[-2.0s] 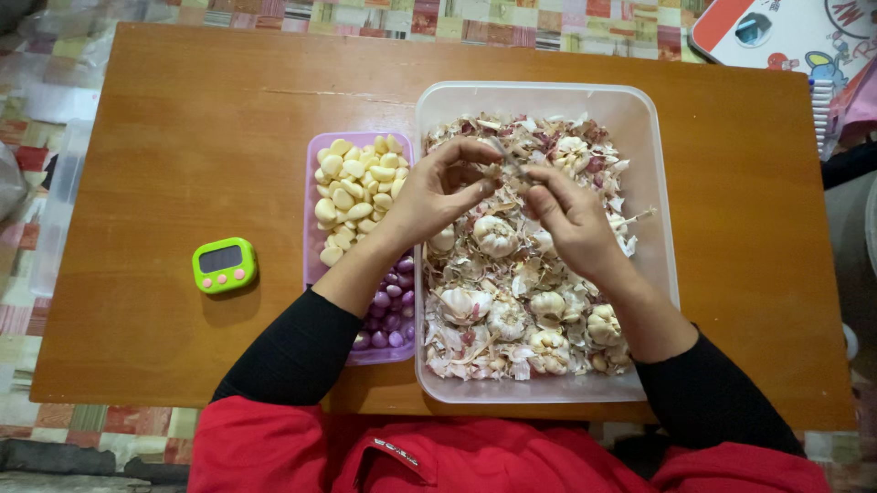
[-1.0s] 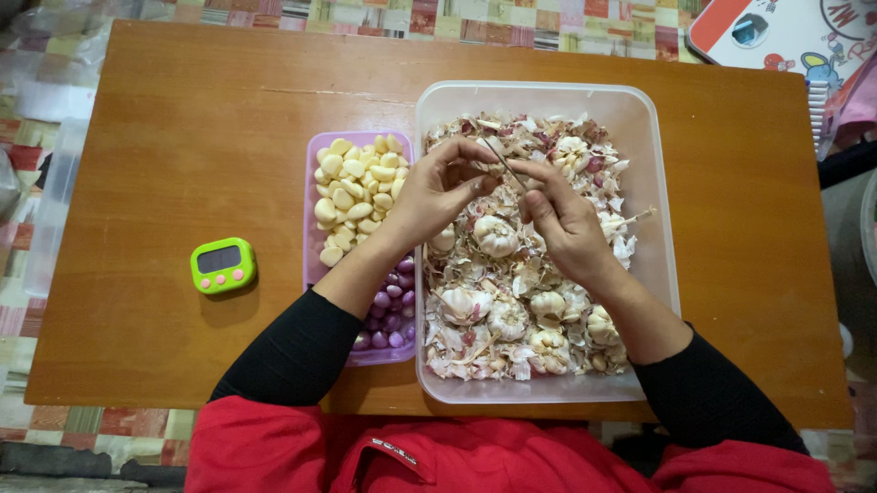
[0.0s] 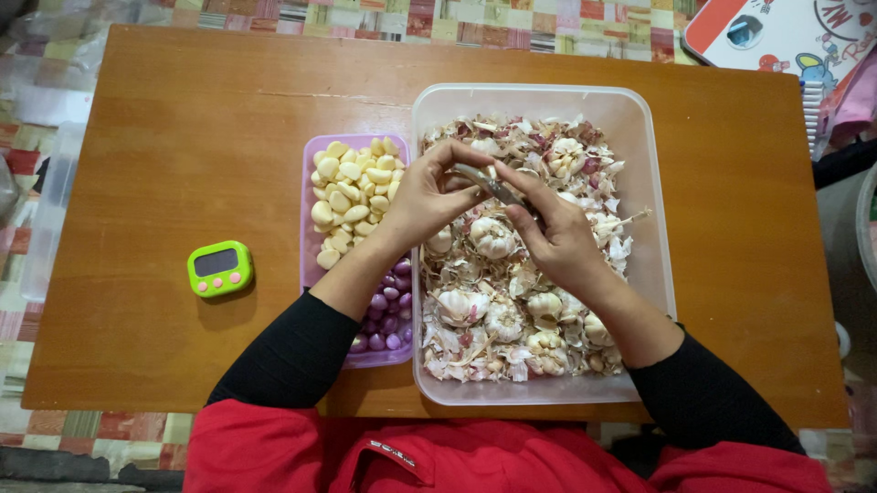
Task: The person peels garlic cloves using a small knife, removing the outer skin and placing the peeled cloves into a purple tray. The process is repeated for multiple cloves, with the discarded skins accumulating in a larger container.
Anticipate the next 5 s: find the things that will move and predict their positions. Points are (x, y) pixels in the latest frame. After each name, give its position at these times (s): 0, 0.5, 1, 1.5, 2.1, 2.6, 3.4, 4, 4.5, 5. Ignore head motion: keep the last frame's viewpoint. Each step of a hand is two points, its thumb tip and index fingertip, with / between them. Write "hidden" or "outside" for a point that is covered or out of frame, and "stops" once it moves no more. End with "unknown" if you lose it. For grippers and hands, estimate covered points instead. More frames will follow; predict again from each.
small knife: (510, 199) (518, 184) (528, 182) (508, 201) (516, 188) (506, 197) (506, 198) (536, 174) (539, 170) (510, 198)
right hand: (504, 211)/(501, 165) (520, 196)/(510, 162) (532, 187)/(527, 160) (508, 214)/(502, 172) (520, 199)/(514, 166) (505, 211)/(497, 172) (505, 214)/(496, 178) (537, 182)/(526, 154) (537, 185)/(537, 154) (512, 210)/(508, 168)

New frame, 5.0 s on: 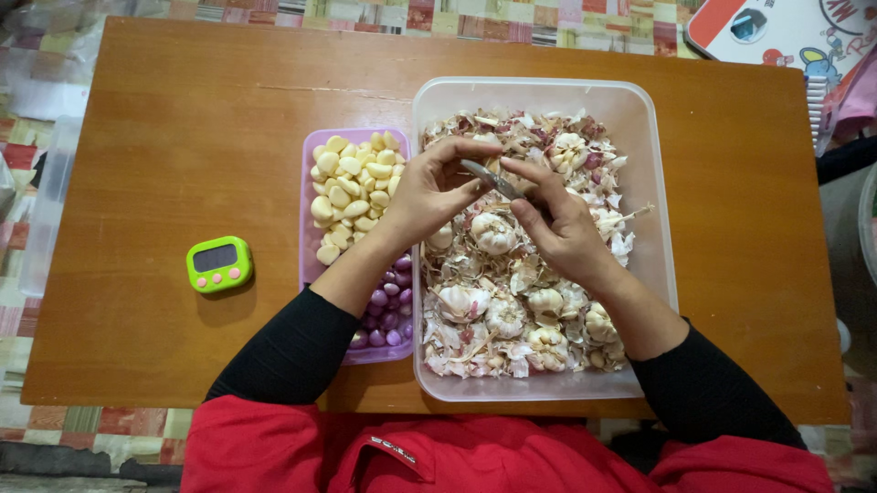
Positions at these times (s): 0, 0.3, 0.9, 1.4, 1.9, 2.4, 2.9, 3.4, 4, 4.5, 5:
small knife: (511, 192) (513, 191) (526, 173) (520, 185) (519, 181) (513, 191) (510, 188) (556, 152) (512, 193) (512, 192) (521, 183)
left hand: (487, 184)/(494, 148) (485, 182)/(485, 159) (487, 177)/(484, 165) (486, 177)/(486, 157) (484, 177)/(482, 152) (485, 179)/(491, 157) (487, 181)/(489, 164) (488, 182)/(485, 161) (487, 179)/(491, 142) (484, 182)/(488, 149) (489, 186)/(492, 151)
right hand: (513, 204)/(508, 161) (514, 203)/(508, 166) (530, 182)/(515, 154) (527, 196)/(515, 154) (520, 195)/(514, 163) (512, 205)/(506, 165) (515, 201)/(506, 172) (558, 166)/(554, 134) (513, 207)/(505, 166) (515, 206)/(502, 175) (528, 193)/(513, 169)

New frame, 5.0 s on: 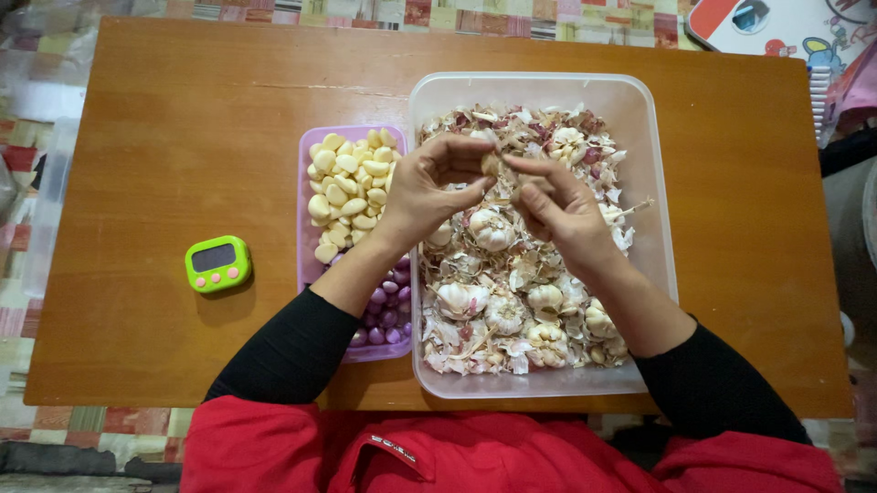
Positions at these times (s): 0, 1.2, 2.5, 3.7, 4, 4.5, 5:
left hand: (486, 182)/(488, 147) (484, 179)/(496, 144) (480, 174)/(488, 144) (473, 163)/(479, 144) stops
right hand: (525, 189)/(510, 165) (509, 207)/(504, 163) (530, 182)/(530, 147) (523, 192)/(505, 160) (528, 188)/(510, 158) stops

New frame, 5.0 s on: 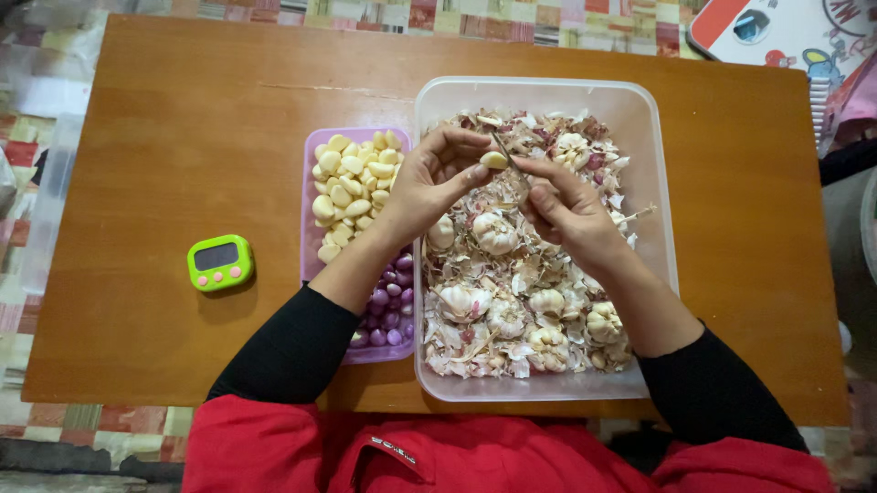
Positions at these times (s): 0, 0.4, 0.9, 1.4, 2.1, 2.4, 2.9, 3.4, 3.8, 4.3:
small knife: (522, 178) (523, 181) (530, 176) (512, 195) (515, 187) (518, 184) (515, 198) (519, 185) stops
left hand: (482, 171)/(485, 144) (486, 174)/(490, 147) (489, 179)/(490, 146) (490, 182)/(492, 146) (486, 182)/(490, 150) (488, 183)/(490, 149) stops
right hand: (534, 189)/(515, 161) (534, 192)/(515, 164) (540, 186)/(521, 157) (518, 209)/(499, 178) (522, 204)/(514, 156) (524, 203)/(515, 165) (519, 207)/(508, 169) (534, 195)/(512, 167) (523, 199)/(503, 168) (526, 197)/(504, 170)

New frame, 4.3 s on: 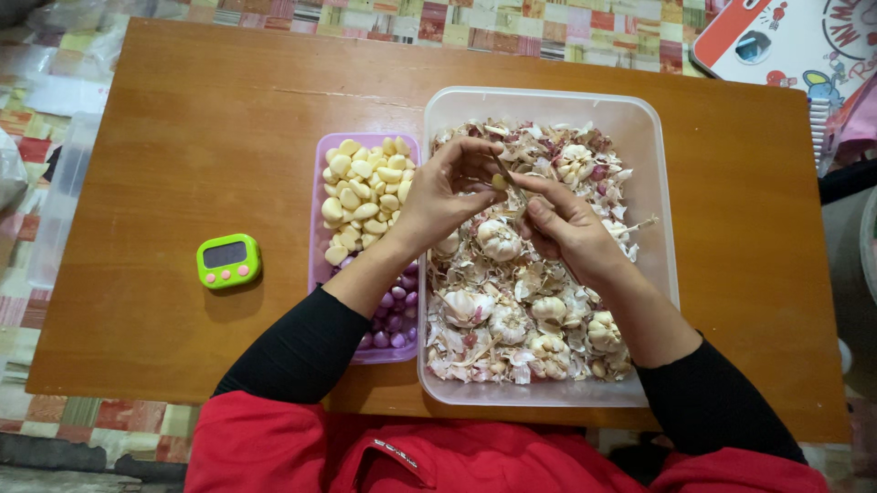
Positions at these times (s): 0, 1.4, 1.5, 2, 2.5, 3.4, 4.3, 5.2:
small knife: (521, 194) (542, 185) (538, 182) (532, 184) (536, 187) (580, 163) (557, 172) (557, 199)
garlic clove: (499, 181) (409, 112) (381, 120) hidden hidden hidden hidden hidden
garlic clove: hidden hidden hidden hidden hidden hidden (494, 179) (522, 197)
left hand: (498, 193)/(499, 150) (401, 124)/(402, 108) (373, 130)/(378, 119) (357, 153)/(354, 147) (338, 175)/(335, 159) (460, 185)/(458, 185) (499, 194)/(502, 162) (528, 222)/(525, 180)
right hand: (532, 202)/(511, 176) (549, 196)/(537, 166) (547, 195)/(536, 167) (541, 200)/(536, 173) (539, 200)/(539, 178) (583, 176)/(587, 160) (568, 178)/(541, 169) (531, 202)/(545, 193)

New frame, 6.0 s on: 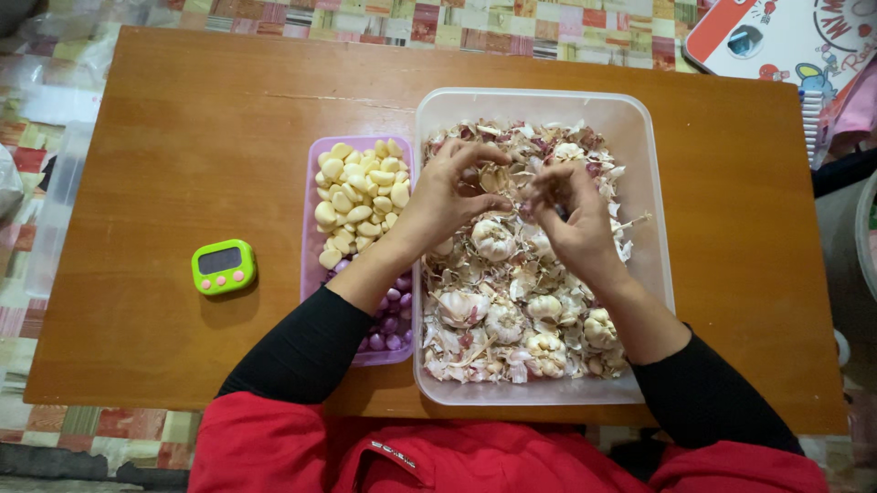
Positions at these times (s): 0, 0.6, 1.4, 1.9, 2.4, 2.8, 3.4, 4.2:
small knife: (545, 193) (541, 191) (557, 184) (559, 177) (576, 171) (529, 185) stops
garlic clove: (493, 179) (507, 194) (519, 208) (505, 193) (509, 185) (504, 185) hidden hidden
left hand: (509, 203)/(511, 159) (512, 214)/(514, 179) (516, 217)/(508, 197) (513, 214)/(526, 165) (507, 201)/(500, 181) (508, 198)/(497, 178) (514, 218)/(511, 192) (518, 220)/(508, 199)
right hand: (531, 195)/(538, 186) (527, 199)/(518, 178) (539, 190)/(536, 189) (537, 181)/(541, 172) (579, 162)/(540, 151) (541, 180)/(508, 169) (534, 188)/(507, 200) (536, 185)/(522, 204)

